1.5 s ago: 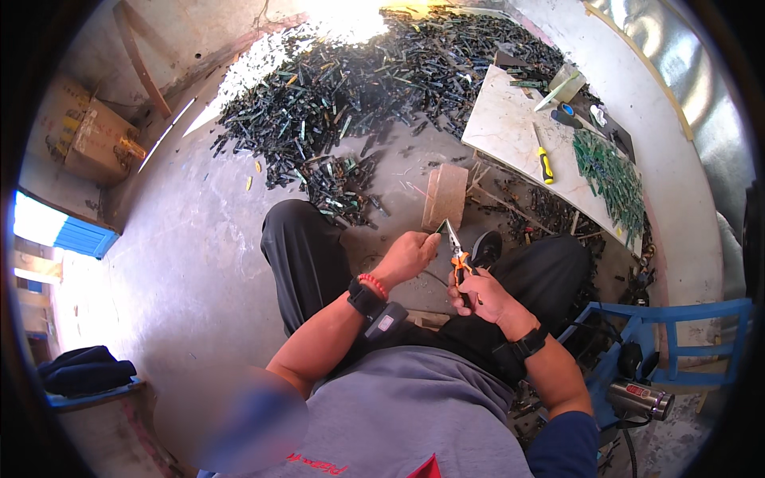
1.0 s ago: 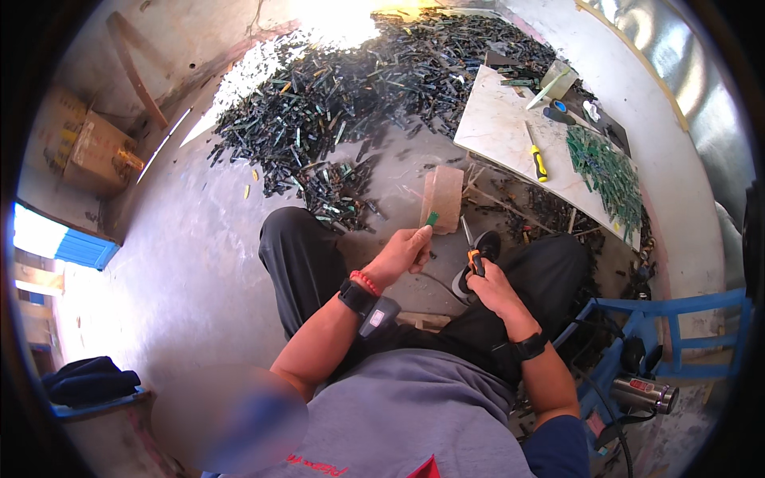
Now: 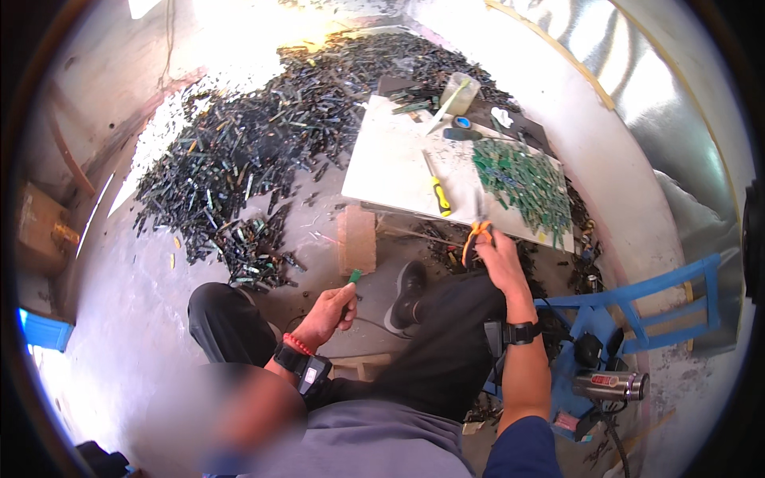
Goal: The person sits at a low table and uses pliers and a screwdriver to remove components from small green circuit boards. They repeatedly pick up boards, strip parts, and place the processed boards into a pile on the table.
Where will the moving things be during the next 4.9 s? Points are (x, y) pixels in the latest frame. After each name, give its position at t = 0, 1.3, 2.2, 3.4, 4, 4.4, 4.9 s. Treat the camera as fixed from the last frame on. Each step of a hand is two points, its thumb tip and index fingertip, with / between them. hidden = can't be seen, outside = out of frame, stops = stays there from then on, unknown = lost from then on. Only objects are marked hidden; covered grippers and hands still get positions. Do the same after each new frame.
orange-handled pliers: (480, 227) (456, 182) stops
narrow green circuit board: (355, 277) (368, 272) (386, 231) (370, 204) (368, 200) stops
pale green toothbrush: (446, 106) (446, 106) (446, 106) (451, 106) (425, 172) (399, 215) (413, 199)
left hand: (351, 285)/(351, 308) (370, 283)/(372, 308) (372, 237)/(370, 266) (351, 223)/(358, 248) (352, 218)/(357, 245) (355, 215)/(359, 243) (352, 210)/(357, 240)
right hand: (485, 242)/(479, 237) (367, 276)/(375, 285) (394, 220)/(382, 224) (436, 123)/(439, 119) (439, 205)/(443, 193) (422, 238)/(422, 231) (429, 227)/(430, 220)

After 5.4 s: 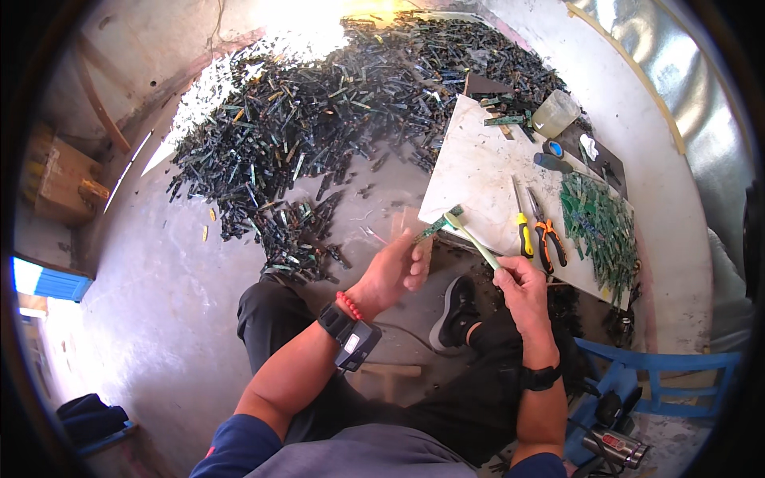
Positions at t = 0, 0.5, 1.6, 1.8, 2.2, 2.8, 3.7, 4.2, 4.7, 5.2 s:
narrow green circuit board: (438, 225) (446, 223) (451, 227) (458, 234) (456, 236) (454, 269) (439, 230) (433, 218) (439, 218) (441, 222)
pale green toothbrush: (479, 246) (498, 240) (522, 225) (502, 224) (474, 213) (462, 249) (493, 224) (483, 246) (462, 254) (468, 251)
left hand: (410, 228)/(416, 254) (418, 230)/(418, 255) (426, 240)/(424, 264) (429, 242)/(429, 267) (456, 271)/(446, 300) (441, 259)/(433, 289) (408, 226)/(414, 253) (404, 220)/(412, 244) stops
right hand: (497, 273)/(497, 263) (510, 267)/(510, 257) (529, 256)/(530, 249) (493, 254)/(484, 264) (462, 245)/(454, 246) (470, 269)/(465, 267) (504, 256)/(496, 252) (496, 262)/(496, 261) (481, 268)/(481, 274) (479, 270)/(478, 271)

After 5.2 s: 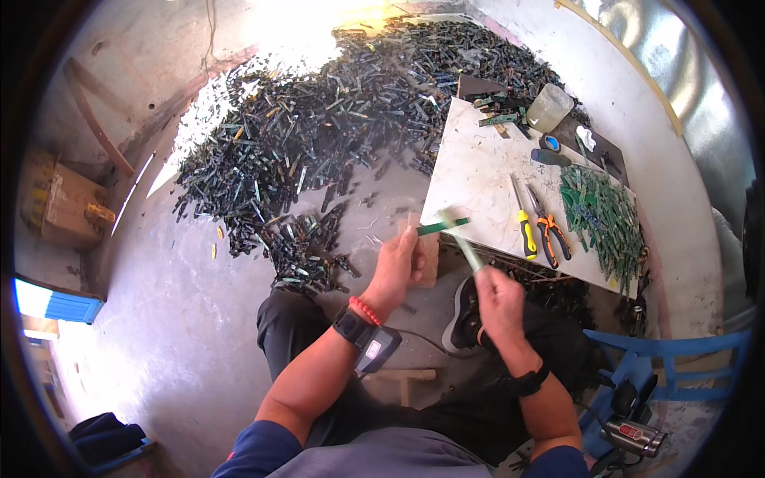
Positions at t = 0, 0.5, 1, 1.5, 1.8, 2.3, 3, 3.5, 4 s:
pale green toothbrush: (469, 252) (466, 256) (454, 261) (458, 258) (476, 250) (479, 245) (481, 247) (472, 251) (473, 253)
left hand: (411, 228)/(419, 251) (408, 225)/(417, 248) (412, 227)/(421, 250) (412, 227)/(422, 249) (413, 227)/(422, 249) (407, 221)/(419, 247) (411, 220)/(419, 242) (426, 233)/(427, 251) (425, 234)/(426, 253)

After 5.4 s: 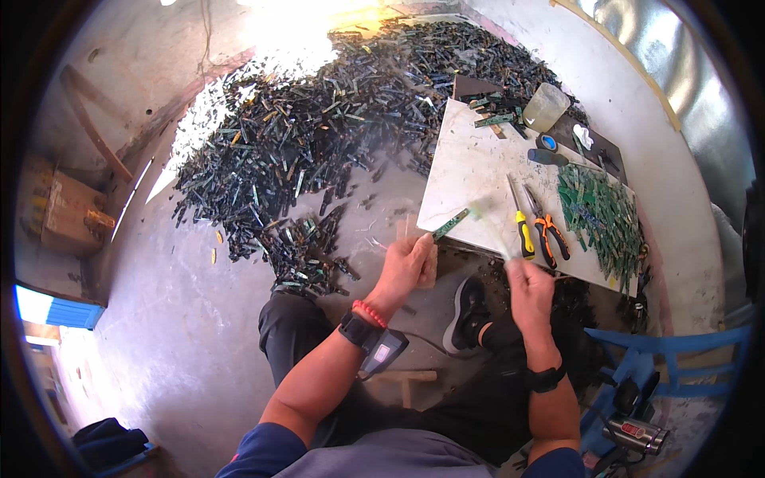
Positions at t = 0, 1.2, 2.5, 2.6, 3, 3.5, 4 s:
narrow green circuit board: (449, 225) (450, 224) (556, 205) stops
pale green toothbrush: (501, 245) (485, 254) (633, 232) (623, 218) (544, 193) (584, 126) (580, 112)
left hand: (431, 235)/(431, 260) (429, 236)/(430, 261) (453, 273)/(437, 296) (454, 274)/(439, 298) (450, 298)/(431, 307) (438, 303)/(420, 308) (428, 303)/(410, 309)
right hand: (512, 262)/(511, 267) (502, 269)/(503, 278) (621, 227)/(608, 237) (608, 226)/(598, 233) (555, 215)/(553, 208) (594, 131)/(590, 131) (599, 111)/(589, 109)

